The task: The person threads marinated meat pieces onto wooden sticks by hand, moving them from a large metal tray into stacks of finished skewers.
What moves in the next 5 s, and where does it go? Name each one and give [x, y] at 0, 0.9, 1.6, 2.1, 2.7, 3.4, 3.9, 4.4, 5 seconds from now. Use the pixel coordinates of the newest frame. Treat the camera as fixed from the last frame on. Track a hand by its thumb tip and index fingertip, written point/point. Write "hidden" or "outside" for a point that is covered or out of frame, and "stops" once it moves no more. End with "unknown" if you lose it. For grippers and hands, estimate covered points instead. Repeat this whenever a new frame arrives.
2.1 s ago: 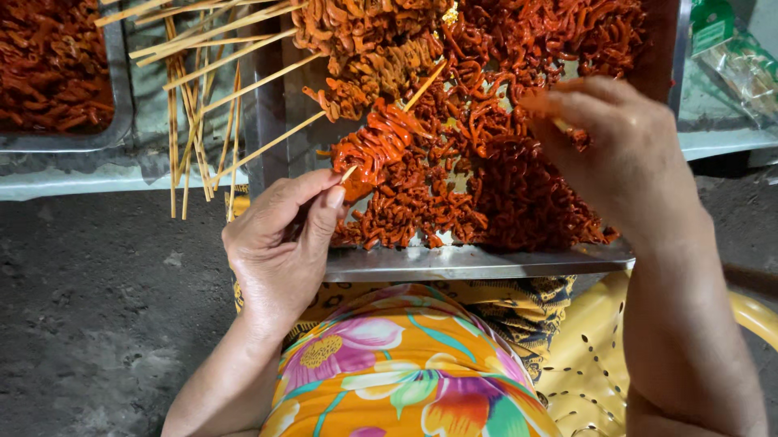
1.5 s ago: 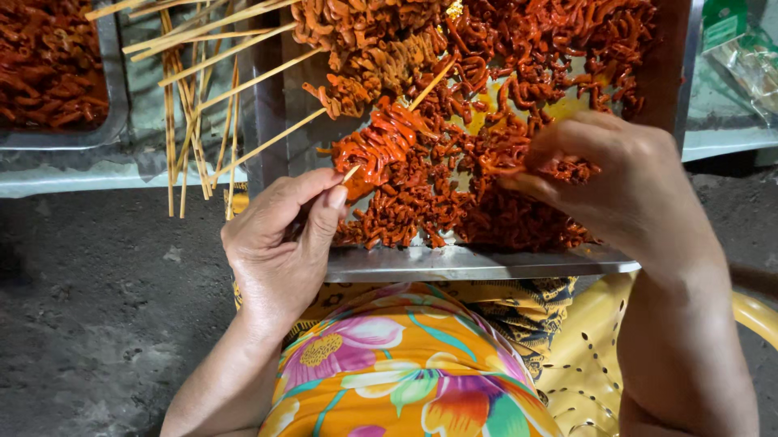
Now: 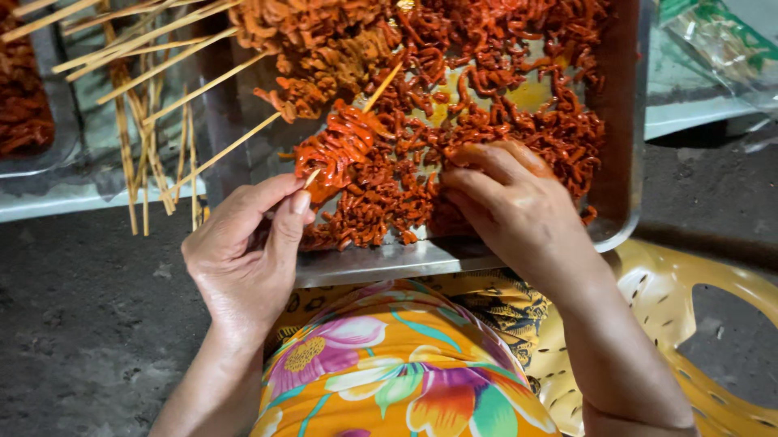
wooden skewer partly threaded with red meat: [340, 143] [351, 150] [342, 145] [339, 136] [334, 139] [328, 137] [329, 136] [330, 134] [399, 164]
red marinated meat strip: hidden hidden hidden hidden hidden hidden hidden [460, 128] [485, 103]
left hand: [302, 195]/[293, 178] [306, 200]/[300, 185] [303, 196]/[294, 181] [296, 192]/[288, 177] [294, 189]/[288, 176] [294, 190]/[284, 172] [294, 190]/[285, 177] [294, 190]/[288, 174] [343, 213]/[340, 196]
right hand: [457, 196]/[451, 177] [478, 179]/[472, 162] [466, 167]/[463, 139] [427, 76]/[423, 31] [493, 224]/[469, 203] [427, 171]/[430, 158] [415, 176]/[420, 162] [461, 122]/[458, 100] [515, 108]/[503, 92]

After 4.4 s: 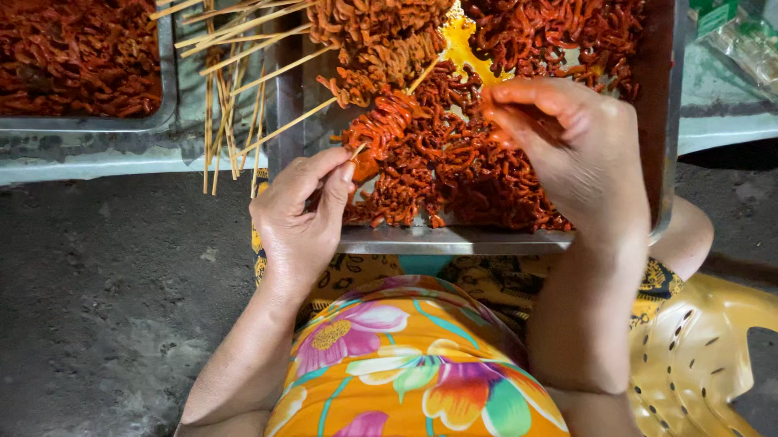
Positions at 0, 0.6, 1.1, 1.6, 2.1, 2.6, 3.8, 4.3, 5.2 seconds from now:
wooden skewer partly threaded with red meat: [383, 121] [440, 145] [450, 149] [449, 162] [466, 168] [448, 142] [455, 145] [446, 150] [374, 106]
red marinated meat strip: [496, 121] [520, 102] [519, 109] [520, 130] [531, 136] [522, 84] [519, 104] [513, 116] hidden
left hand: [348, 167]/[345, 154] [389, 184]/[388, 168] [406, 187]/[411, 163] [394, 190]/[401, 167] [405, 205]/[415, 184] [395, 182]/[397, 163] [399, 181]/[407, 161] [393, 189]/[403, 168] [333, 154]/[328, 136]
right hand: [497, 116]/[496, 97] [548, 106]/[537, 93] [551, 110]/[539, 96] [548, 130]/[535, 115] [546, 132]/[540, 116] [558, 105]/[523, 85] [535, 122]/[541, 98] [541, 122]/[540, 103] [476, 160]/[470, 137]

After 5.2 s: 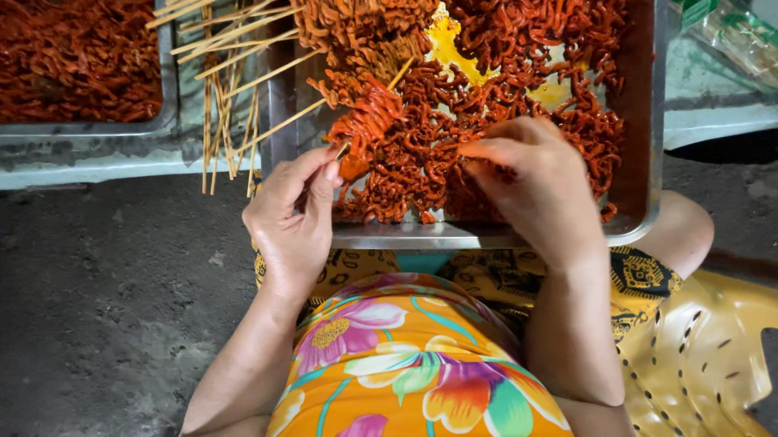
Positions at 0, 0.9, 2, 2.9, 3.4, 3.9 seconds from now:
wooden skewer partly threaded with red meat: [371, 117] [377, 124] [441, 171] [432, 169] [360, 117] [359, 117]
red marinated meat strip: hidden hidden [501, 129] [463, 145] hidden hidden
left hand: [332, 163]/[327, 146] [339, 171]/[333, 155] [386, 205]/[389, 186] [388, 206]/[389, 188] [324, 165]/[317, 151] [323, 167]/[316, 150]
right hand: [472, 167]/[466, 145] [439, 180]/[448, 171] [538, 138]/[535, 120] [494, 160]/[495, 135] [521, 130]/[527, 117] [453, 173]/[451, 165]

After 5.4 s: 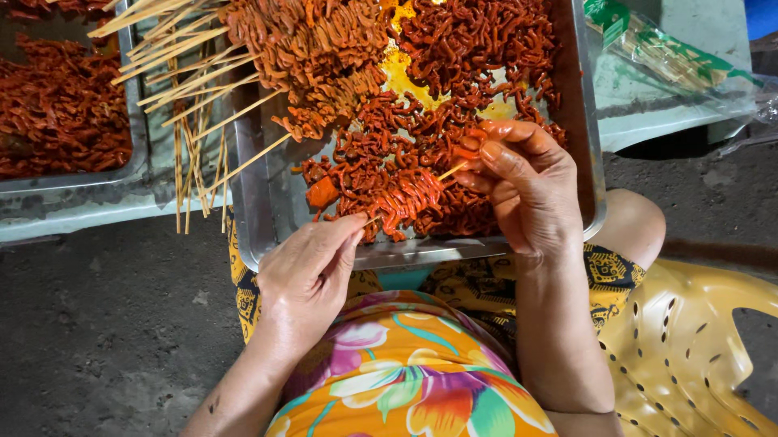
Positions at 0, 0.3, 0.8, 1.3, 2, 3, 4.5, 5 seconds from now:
wooden skewer partly threaded with red meat: [405, 197] [405, 196] [401, 196] [403, 192] [404, 193] [390, 196] [341, 215] [341, 215]
red marinated meat strip: [469, 146] [461, 157] [457, 157] [458, 155] [457, 155] hidden hidden hidden
left hand: [358, 231]/[357, 217] [359, 232]/[358, 216] [356, 232]/[355, 214] [354, 236]/[355, 217] [350, 239]/[352, 224] [340, 244]/[342, 226] outside outside
right hand: [495, 151]/[497, 132] [490, 155]/[490, 129] [484, 151]/[489, 132] [488, 153]/[486, 134] [485, 162]/[488, 148] [457, 183]/[459, 150] [433, 209]/[442, 189] [432, 207]/[441, 189]

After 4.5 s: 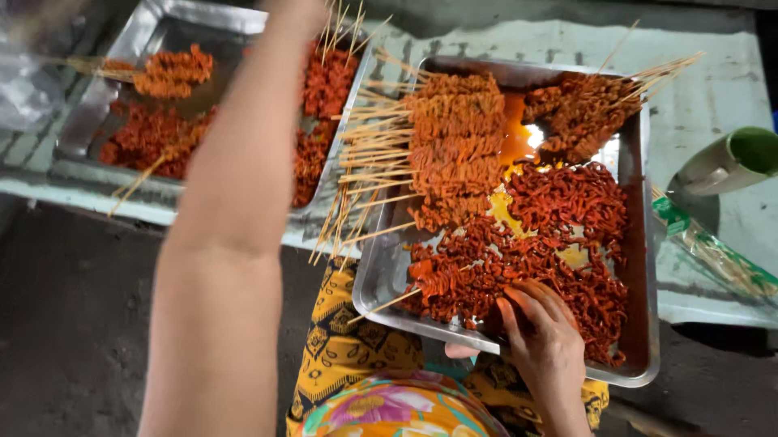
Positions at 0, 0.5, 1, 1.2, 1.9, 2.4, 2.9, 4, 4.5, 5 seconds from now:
left hand: [347, 40]/[344, 25] [407, 42]/[411, 14] [507, 228]/[563, 213] [511, 420]/[558, 408] [441, 363]/[447, 337] [439, 342]/[449, 323] [399, 291]/[407, 277] [414, 277]/[414, 271] [417, 279]/[416, 275] [418, 282]/[415, 283]

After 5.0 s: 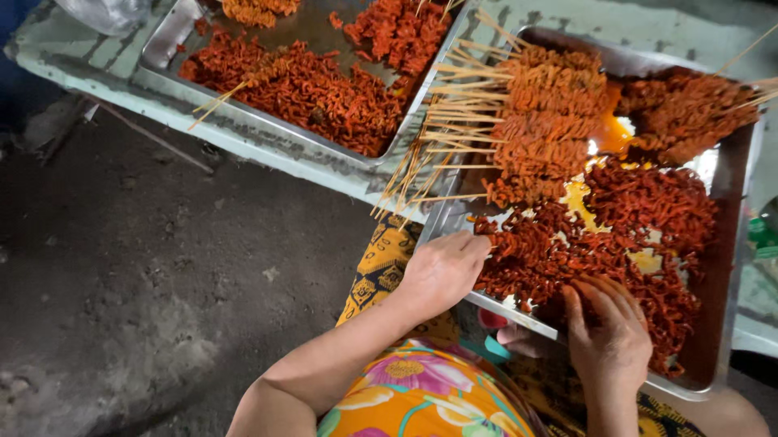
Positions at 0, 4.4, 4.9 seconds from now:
left hand: [480, 253]/[477, 254] [209, 29]/[215, 40] [227, 60]/[217, 57]

